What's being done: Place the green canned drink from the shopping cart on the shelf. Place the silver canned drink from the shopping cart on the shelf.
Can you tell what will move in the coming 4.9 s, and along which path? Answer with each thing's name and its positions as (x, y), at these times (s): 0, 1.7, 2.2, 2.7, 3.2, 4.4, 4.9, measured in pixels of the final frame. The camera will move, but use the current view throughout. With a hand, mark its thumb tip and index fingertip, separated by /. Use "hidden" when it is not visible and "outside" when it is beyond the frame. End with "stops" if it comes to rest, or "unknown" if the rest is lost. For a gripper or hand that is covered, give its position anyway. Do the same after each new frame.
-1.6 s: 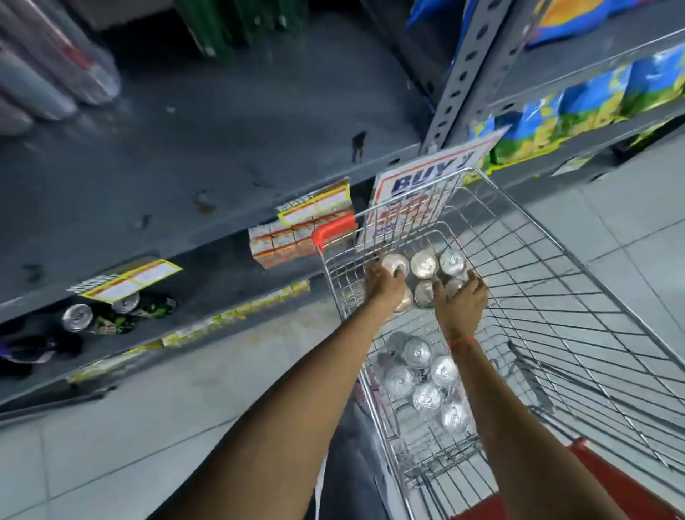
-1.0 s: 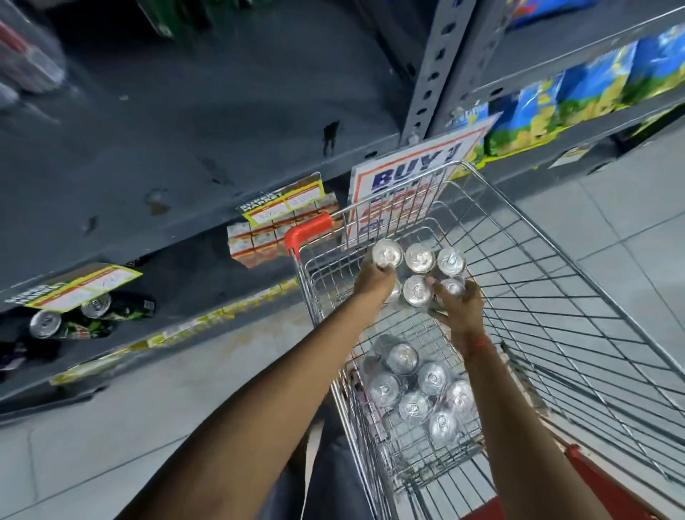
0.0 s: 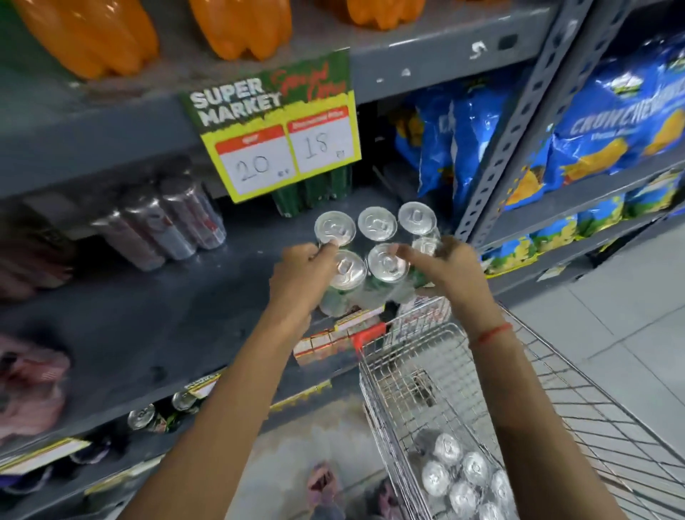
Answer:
six-pack of green cans: (379, 255) (349, 241) stops
six-pack of silver cans: (468, 480) (469, 473) (469, 467) (476, 389) (332, 340) (149, 311) (152, 306)
left hand: (338, 237)/(335, 268) (449, 441)/(440, 434) (452, 455)/(441, 437) (450, 348)/(426, 378) (258, 286)/(262, 303) (102, 288)/(95, 302) (104, 295)/(111, 301)

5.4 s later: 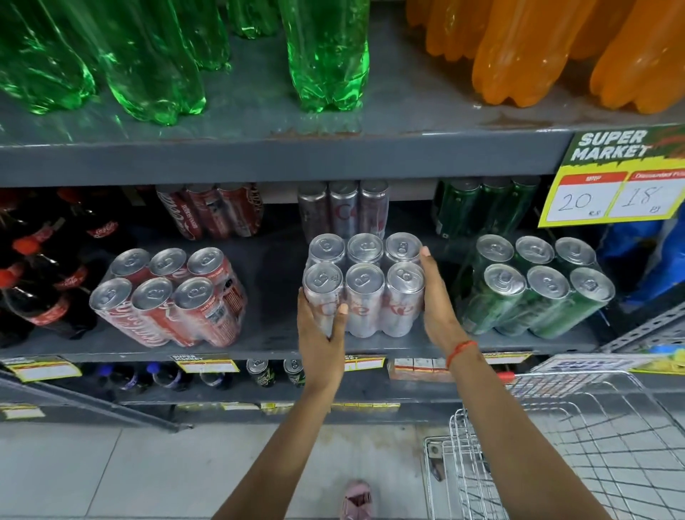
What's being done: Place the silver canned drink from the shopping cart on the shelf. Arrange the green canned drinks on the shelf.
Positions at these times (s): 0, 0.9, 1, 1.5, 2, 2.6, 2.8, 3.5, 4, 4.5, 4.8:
six-pack of silver cans: (364, 283) (352, 286) (346, 287) (353, 287) (348, 286) stops
left hand: (346, 303)/(309, 283) (323, 315)/(300, 296) (319, 316)/(298, 297) (324, 316)/(303, 293) (323, 312)/(310, 301) (425, 305)/(376, 256) (507, 313)/(478, 265) (533, 311)/(495, 285) (534, 307)/(492, 282) (529, 305)/(493, 280) (521, 326)/(492, 293)
right hand: (416, 243)/(394, 258) (410, 258)/(382, 261) (405, 255)/(377, 258) (414, 255)/(381, 260) (410, 254)/(381, 258) (506, 269)/(495, 254) (570, 288)/(561, 268) (595, 290)/(594, 291) (581, 293)/(596, 291) (574, 291)/(589, 286) (586, 291)/(599, 300)

